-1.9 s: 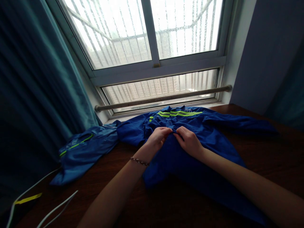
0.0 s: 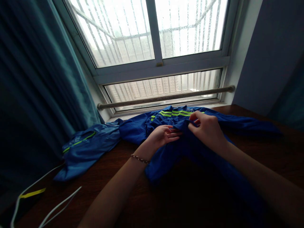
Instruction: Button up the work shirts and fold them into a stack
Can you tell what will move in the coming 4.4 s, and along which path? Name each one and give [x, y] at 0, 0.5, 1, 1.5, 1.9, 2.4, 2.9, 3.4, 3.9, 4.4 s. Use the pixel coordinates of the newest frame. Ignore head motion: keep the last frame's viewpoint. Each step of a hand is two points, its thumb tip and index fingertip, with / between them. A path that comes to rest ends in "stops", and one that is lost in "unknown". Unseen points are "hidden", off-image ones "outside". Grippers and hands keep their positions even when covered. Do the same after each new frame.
blue work shirt with reflective stripes: [186, 144] [190, 141] [191, 140] [191, 140] [188, 141] [185, 144] [186, 145] [184, 145] stops
left hand: [173, 134]/[173, 127] [189, 154]/[186, 152] [191, 157]/[191, 151] [192, 160]/[187, 159] [182, 135]/[178, 133] [181, 133]/[178, 133] [181, 131]/[178, 131] [182, 132]/[177, 133] [179, 132]/[176, 131] [180, 130]/[176, 125]
right hand: [190, 123]/[189, 120] [194, 121]/[193, 115] [194, 116]/[193, 116] [196, 120]/[195, 115] [193, 117]/[193, 113] [181, 131]/[179, 126] [181, 129]/[177, 130] [182, 135]/[180, 134] [179, 135]/[180, 140] [180, 132]/[183, 138]

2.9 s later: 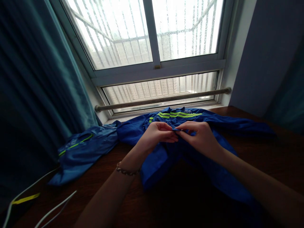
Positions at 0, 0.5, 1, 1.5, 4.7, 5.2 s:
blue work shirt with reflective stripes: [183, 147] [181, 147] [180, 149] [182, 149] [188, 157] [189, 159]
left hand: [178, 133]/[175, 133] [180, 133]/[175, 135] [176, 133]/[173, 132] [178, 132]/[174, 127] [155, 129]/[151, 126] [155, 130]/[151, 127]
right hand: [178, 131]/[174, 131] [179, 136]/[178, 135] [176, 137]/[178, 142] [177, 134]/[180, 140] [209, 122]/[209, 119] [244, 108]/[237, 112]

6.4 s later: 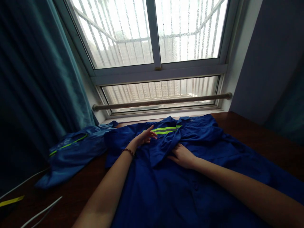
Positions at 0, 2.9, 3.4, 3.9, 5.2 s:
blue work shirt with reflective stripes: [188, 171] [183, 167] [185, 166] [181, 166] [170, 174]
left hand: [154, 129]/[158, 136] [147, 133]/[144, 130] [113, 145]/[115, 142] [119, 117]/[120, 118] [134, 110]/[137, 106]

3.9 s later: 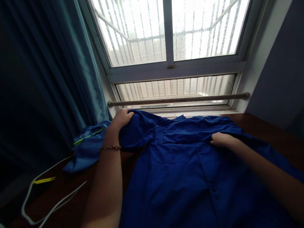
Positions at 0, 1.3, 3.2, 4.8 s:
blue work shirt with reflective stripes: [195, 165] [193, 169] [203, 167] [211, 142]
left hand: [135, 113]/[135, 114] [157, 105]/[158, 102] [165, 127]/[159, 122] [149, 111]/[148, 105]
right hand: [209, 142]/[213, 142] [187, 156]/[182, 124] [239, 120]/[241, 113] [270, 102]/[285, 86]

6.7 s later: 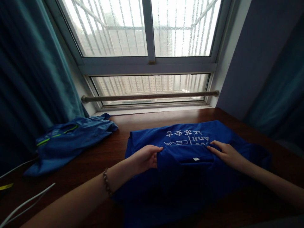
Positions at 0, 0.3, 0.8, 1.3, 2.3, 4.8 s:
blue work shirt with reflective stripes: [190, 161] [190, 162] [183, 160] [198, 158] [242, 138] [229, 132]
left hand: [165, 151]/[165, 155] [163, 163]/[163, 159] [168, 206]/[176, 168] [153, 163]/[165, 139] [148, 142]/[150, 134] [166, 178]/[173, 162]
right hand: [208, 148]/[207, 148] [208, 161]/[196, 144] [204, 195]/[187, 167] [184, 210]/[173, 168] [209, 131]/[213, 125] [151, 198]/[140, 175]

